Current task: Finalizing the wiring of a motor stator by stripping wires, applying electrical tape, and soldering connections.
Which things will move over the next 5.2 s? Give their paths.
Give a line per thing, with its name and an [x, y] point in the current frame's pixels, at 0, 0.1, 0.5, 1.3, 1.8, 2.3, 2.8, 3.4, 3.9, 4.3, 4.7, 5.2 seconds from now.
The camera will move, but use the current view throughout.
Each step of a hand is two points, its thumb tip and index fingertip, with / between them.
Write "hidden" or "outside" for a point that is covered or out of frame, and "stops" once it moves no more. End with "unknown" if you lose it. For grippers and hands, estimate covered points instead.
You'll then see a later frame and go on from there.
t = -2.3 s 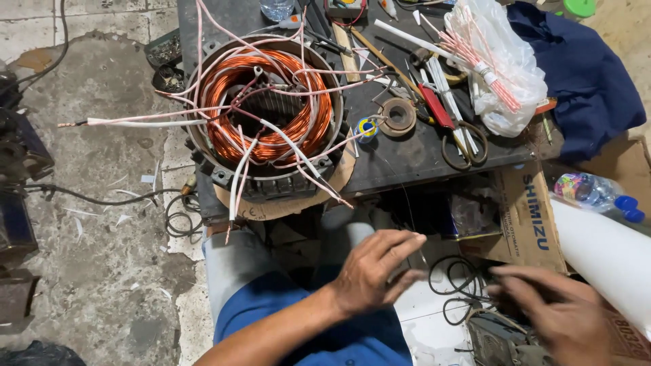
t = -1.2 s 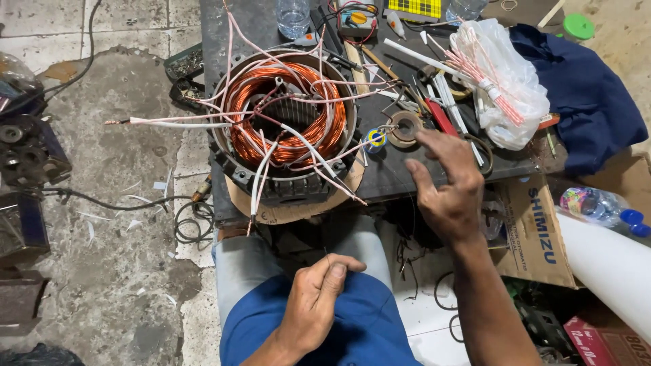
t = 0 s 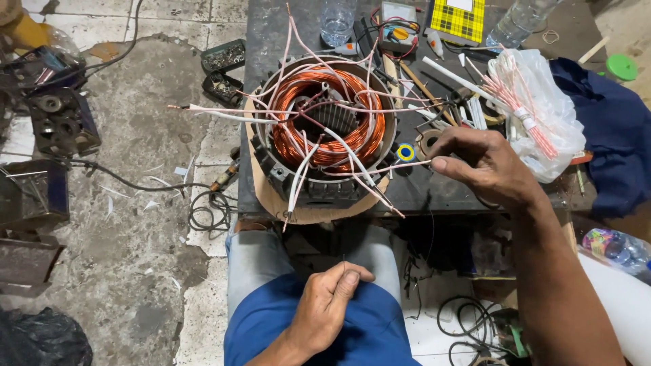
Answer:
thin piece of solder wire: [344, 262] [343, 262] [350, 262] [348, 261] [347, 260] [340, 255] [327, 234] [331, 221] [327, 225] stops
left hand: [355, 272]/[373, 278] [355, 273]/[373, 279] [358, 272]/[375, 279] [356, 271]/[373, 279] [357, 271]/[372, 280] [352, 265]/[365, 269] [333, 246]/[351, 260] [339, 234]/[355, 228] [335, 237]/[352, 233] [334, 239]/[352, 237] stops
right hand: [434, 163]/[430, 160] [434, 162]/[432, 163] [429, 167]/[428, 163] [427, 175]/[428, 152] [434, 176]/[439, 163] [440, 164]/[440, 169] [432, 183]/[436, 180] [424, 194]/[425, 182] [425, 183]/[425, 182] [426, 186]/[423, 182] [424, 190]/[423, 183] [423, 180]/[426, 176]

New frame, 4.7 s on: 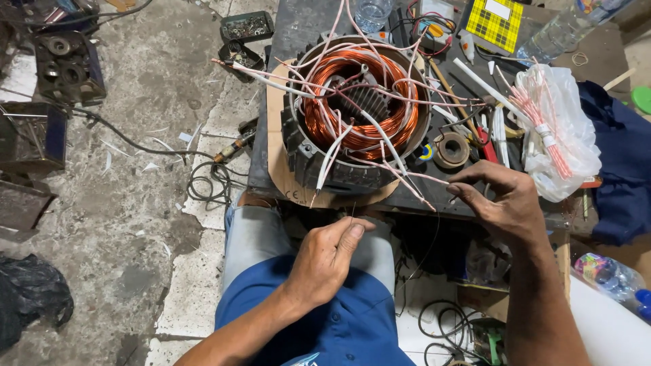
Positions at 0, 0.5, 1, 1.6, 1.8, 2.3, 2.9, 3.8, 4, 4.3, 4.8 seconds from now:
thin piece of solder wire: [353, 212] [351, 212] [350, 212] [347, 211] [354, 218] [370, 243] [363, 246] [322, 259] [323, 256] [319, 254] [312, 262]
left hand: [360, 227]/[374, 228] [357, 226]/[372, 230] [355, 226]/[371, 234] [353, 226]/[368, 232] [359, 232]/[371, 237] [364, 258]/[366, 250] [339, 252]/[339, 261] [328, 182]/[337, 186] [329, 185]/[334, 188] [324, 181]/[332, 189] [297, 189]/[317, 201]
right hand: [451, 189]/[451, 181] [452, 179]/[456, 175] [468, 162]/[459, 166] [469, 192]/[486, 178] [427, 228]/[427, 217] [373, 247]/[374, 246] [394, 235]/[395, 238] [389, 226]/[392, 203] [385, 226]/[389, 204] [380, 225]/[390, 205] [402, 211]/[414, 193]

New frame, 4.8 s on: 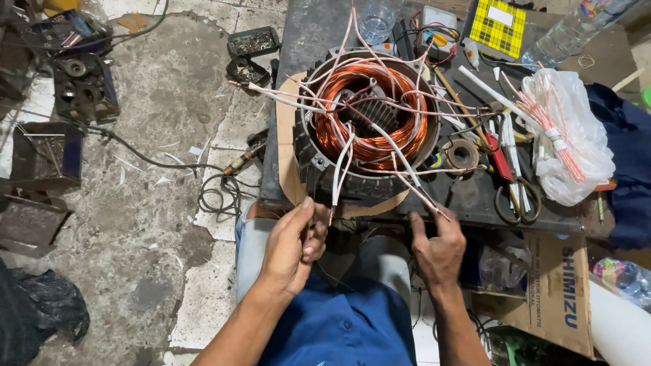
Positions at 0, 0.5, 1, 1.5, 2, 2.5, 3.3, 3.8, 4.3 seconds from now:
thin piece of solder wire: [325, 272] [325, 288] [325, 290] [333, 288] [334, 289] [333, 290] [334, 289] [332, 292] [340, 232]
left hand: [309, 200]/[329, 212] [318, 225]/[334, 240] [321, 230]/[335, 246] [333, 228]/[348, 244] [334, 230]/[347, 246] [332, 232]/[345, 248] [332, 232]/[345, 248] [332, 232]/[345, 247] [336, 237]/[351, 249]
right hand: [413, 219]/[424, 200] [423, 207]/[442, 205] [396, 219]/[406, 228] [404, 229]/[412, 226] [403, 228]/[419, 226] [438, 227]/[457, 225] [441, 225]/[440, 227] [428, 227]/[440, 215] [426, 220]/[438, 217]

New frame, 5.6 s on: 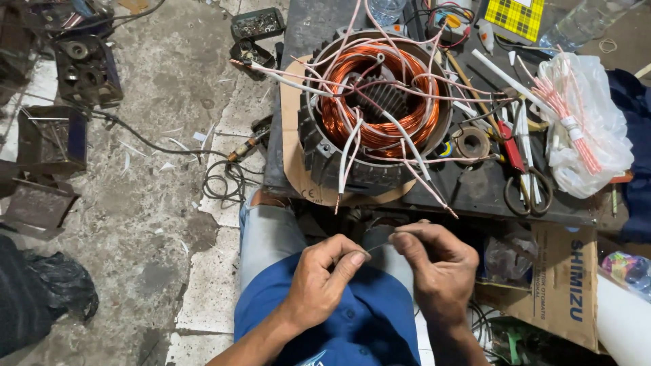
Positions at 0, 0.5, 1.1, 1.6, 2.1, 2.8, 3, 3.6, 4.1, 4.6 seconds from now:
thin piece of solder wire: [378, 247] [374, 249] [379, 246] [368, 261] [369, 253] [386, 249] [386, 256] [395, 236] [380, 206] [384, 197]
left hand: [361, 253]/[367, 259] [360, 252]/[367, 256] [346, 243]/[359, 242] [261, 50]/[264, 49] [247, 75]/[251, 83] [378, 269]/[380, 244] [377, 261]/[378, 259] [360, 244]/[364, 243] [363, 207]/[359, 209] [361, 197]/[361, 199]
right hand: [397, 235]/[396, 236] [388, 245]/[383, 237] [413, 234]/[404, 239] [402, 256]/[398, 254] [397, 246]/[389, 247] [392, 249]/[394, 246] [398, 250]/[398, 250] [454, 234]/[441, 234] [398, 207]/[417, 177] [403, 205]/[417, 177]

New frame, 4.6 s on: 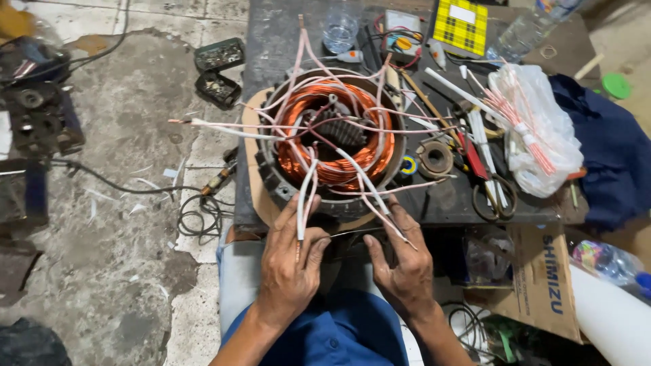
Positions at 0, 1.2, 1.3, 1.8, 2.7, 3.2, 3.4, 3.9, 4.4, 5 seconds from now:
thin piece of solder wire: [350, 233] [354, 220] [355, 220] [353, 222] [407, 267] [401, 259] [397, 258] [397, 245] [401, 237] hidden
amber tape roll: [435, 159] [435, 159] [435, 159] [436, 156] [437, 169] [434, 173] [435, 174] [435, 166] [465, 174] [476, 214]
left hand: [326, 238]/[327, 238] [333, 227]/[331, 230] [333, 227]/[331, 230] [332, 228]/[330, 230] [382, 273]/[376, 271] [375, 267]/[371, 267] [372, 267]/[368, 266] [373, 256]/[370, 258] [376, 249]/[376, 248] [405, 234]/[411, 210]
right hand: [370, 236]/[381, 208] [475, 174]/[491, 164] [471, 174]/[487, 161] [433, 172]/[450, 167] [430, 180]/[442, 174] [433, 177]/[442, 172] [447, 172]/[445, 164] [447, 170]/[452, 154] [478, 176]/[477, 161] [474, 212]/[473, 206]

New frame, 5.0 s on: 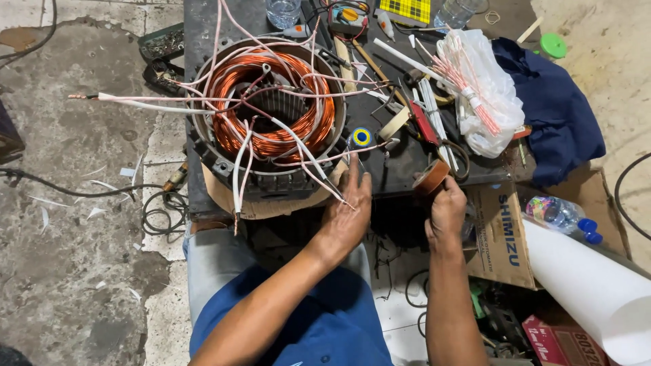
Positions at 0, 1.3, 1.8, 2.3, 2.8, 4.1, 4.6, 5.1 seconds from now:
amber tape roll: [431, 179] [364, 221] [349, 211] [340, 215] [336, 219] [337, 216] [335, 222] [334, 223]
left hand: [362, 204]/[366, 180] [354, 228]/[362, 222] [352, 230]/[351, 220] [346, 237]/[346, 218] [341, 236]/[341, 221] [349, 234]/[345, 218] [355, 241]/[340, 232] [354, 244]/[339, 236]
right hand: [429, 177]/[429, 171] [374, 220]/[378, 210] [362, 232]/[364, 218] [359, 230]/[355, 224] [354, 224]/[352, 223] [355, 221]/[356, 216] [355, 227]/[355, 226] [352, 229]/[353, 217]

